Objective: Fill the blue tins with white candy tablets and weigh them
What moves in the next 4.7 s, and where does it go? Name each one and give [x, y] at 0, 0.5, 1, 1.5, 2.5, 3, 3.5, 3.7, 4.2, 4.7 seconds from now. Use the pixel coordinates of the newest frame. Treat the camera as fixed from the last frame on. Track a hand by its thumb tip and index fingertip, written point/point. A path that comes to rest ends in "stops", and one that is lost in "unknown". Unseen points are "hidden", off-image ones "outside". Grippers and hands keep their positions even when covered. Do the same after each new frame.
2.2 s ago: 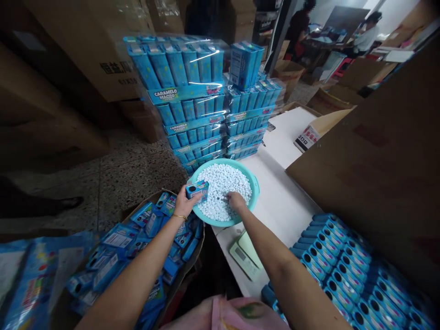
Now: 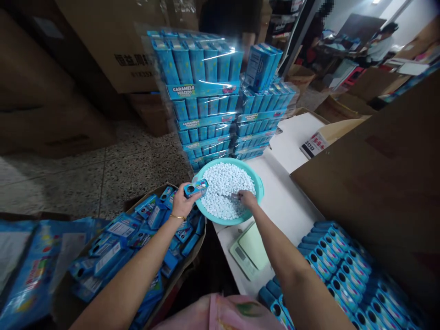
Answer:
narrow metal scoop: [234, 195] [236, 189] [240, 184] [228, 177] [209, 189] [250, 198] [284, 206] [242, 202] [229, 197] [235, 183]
blue candy tin: [196, 188] [219, 189] [216, 188] [214, 185] [221, 195] [259, 213] [297, 231] [302, 231] stops
blue candy tin: hidden hidden hidden hidden hidden [150, 208] [150, 213] [165, 207] [183, 202] [207, 187]
left hand: [200, 194]/[192, 185] [219, 195]/[216, 185] [219, 195]/[214, 185] [217, 190]/[211, 181] [226, 199]/[223, 187] [168, 214]/[163, 203] [145, 211]/[141, 208] [149, 211]/[151, 209] [172, 205]/[174, 201] [197, 188]/[196, 184]
right hand: [239, 197]/[236, 197] [247, 187]/[243, 187] [257, 183]/[253, 184] [235, 187]/[239, 181] [226, 195]/[219, 185] unknown

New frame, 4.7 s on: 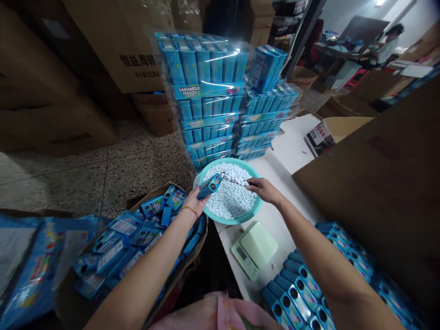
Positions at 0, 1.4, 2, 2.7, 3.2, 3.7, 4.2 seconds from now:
narrow metal scoop: [238, 182] [231, 196] [234, 184] [235, 197] [230, 192] [231, 186] [233, 186]
blue candy tin: [210, 186] [201, 184] [214, 183] [202, 185] [202, 182] [212, 184] [215, 184]
left hand: [200, 187]/[199, 183] [191, 186]/[191, 182] [205, 185]/[203, 182] [192, 185]/[191, 181] [191, 185]/[191, 181] [203, 186]/[201, 182] [207, 186]/[206, 181]
right hand: [246, 188]/[244, 187] [234, 198]/[232, 194] [242, 187]/[242, 185] [240, 200]/[239, 197] [238, 197]/[236, 194] [239, 187]/[240, 187] [242, 187]/[244, 185]

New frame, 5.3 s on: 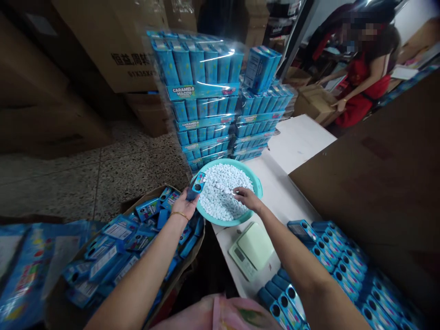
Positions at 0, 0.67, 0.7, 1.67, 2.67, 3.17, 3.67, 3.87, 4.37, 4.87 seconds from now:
narrow metal scoop: [227, 191] [224, 186] [223, 186] [237, 176] [249, 186] [312, 218] [274, 222] [257, 225] [243, 202] [231, 200]
blue candy tin: [197, 186] [209, 186] [210, 186] [214, 185] [253, 195] [310, 225] [306, 225] stops
blue candy tin: hidden hidden hidden hidden hidden hidden [172, 199] [172, 199] [167, 209] [186, 208]
left hand: [187, 190]/[188, 185] [200, 189]/[198, 185] [201, 189]/[199, 185] [208, 191]/[211, 185] [232, 185]/[236, 186] [166, 203]/[163, 199] unknown
right hand: [235, 196]/[233, 193] [234, 186]/[236, 182] [234, 186]/[235, 182] [245, 184]/[246, 181] [269, 199]/[266, 189] [317, 224]/[318, 223] [285, 238]/[281, 232] [266, 239]/[263, 233] [253, 207]/[251, 204] [232, 202]/[231, 199]

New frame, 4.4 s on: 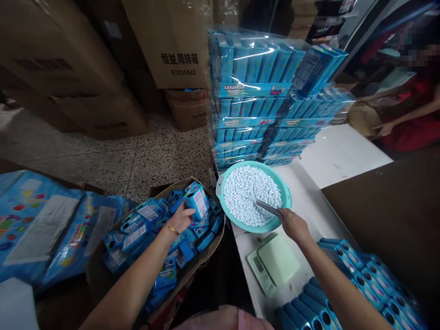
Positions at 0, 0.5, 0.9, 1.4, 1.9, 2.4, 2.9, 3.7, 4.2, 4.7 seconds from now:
narrow metal scoop: [269, 208] [255, 204] [252, 201] [264, 187] [259, 187] [260, 185] [250, 199] [260, 189] [268, 188] [252, 200]
blue candy tin: [196, 201] [216, 203] [222, 199] [239, 185] [241, 189] [241, 188] [227, 184] [239, 188] [240, 188] [223, 184]
left hand: [196, 208]/[196, 193] [214, 204]/[217, 194] [224, 201]/[222, 192] [241, 193]/[239, 181] [242, 195]/[244, 183] [244, 193]/[244, 182] [232, 191]/[227, 179] [242, 193]/[242, 182] [240, 193]/[240, 182] [227, 190]/[221, 179]
right hand: [281, 216]/[278, 212] [256, 205]/[255, 202] [252, 202]/[250, 199] [275, 193]/[269, 188] [267, 188]/[267, 185] [275, 184]/[271, 180] [254, 204]/[250, 199] [275, 195]/[269, 190] [281, 192]/[277, 189] [253, 204]/[251, 199]

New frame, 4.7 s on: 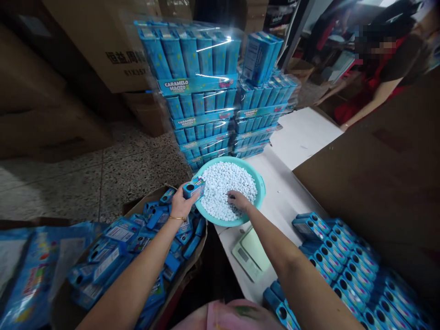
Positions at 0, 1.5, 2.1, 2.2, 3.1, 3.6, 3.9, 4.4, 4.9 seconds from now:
narrow metal scoop: [229, 196] [229, 182] [227, 196] [225, 193] [222, 186] [241, 186] [227, 198] [228, 188] [223, 190]
blue candy tin: [192, 188] [213, 185] [191, 188] [190, 187] [209, 189] [206, 190] [199, 191] [203, 188] [209, 192]
left hand: [198, 193]/[191, 183] [215, 190]/[214, 179] [196, 194]/[189, 184] [196, 194]/[189, 184] [213, 194]/[212, 183] [210, 193]/[208, 183] [202, 195]/[200, 184] [206, 193]/[202, 183] [211, 196]/[212, 185]
right hand: [230, 200]/[227, 196] [244, 181]/[241, 180] [228, 200]/[226, 196] [231, 198]/[229, 193] [234, 184]/[234, 180] [250, 188]/[247, 185] [230, 201]/[228, 198] [241, 194]/[237, 191] [236, 190]/[236, 186]

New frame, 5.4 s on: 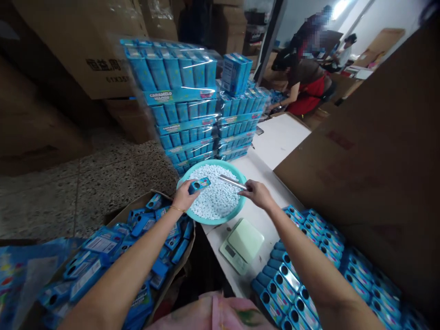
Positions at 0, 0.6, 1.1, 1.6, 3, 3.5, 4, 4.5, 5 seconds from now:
narrow metal scoop: [233, 182] [275, 210] [258, 179] [252, 178] [213, 189] [210, 185] [220, 197] [211, 190] [209, 186]
blue candy tin: [199, 185] [279, 222] hidden hidden hidden hidden hidden hidden hidden
blue candy tin: hidden hidden hidden [165, 216] [179, 197] [196, 195] [185, 195] [179, 194] [192, 195]
left hand: [198, 192]/[198, 181] [226, 192]/[224, 182] [167, 214]/[162, 207] [174, 231]/[172, 225] [184, 205]/[181, 191] [196, 203]/[198, 186] [188, 203]/[186, 188] [184, 201]/[180, 188] [193, 203]/[195, 187]
right hand: [238, 190]/[241, 188] [285, 224]/[286, 216] [262, 187]/[261, 185] [248, 190]/[249, 188] [220, 192]/[219, 189] [219, 185]/[219, 183] [229, 198]/[226, 195] [219, 194]/[217, 190] [219, 184]/[218, 182]

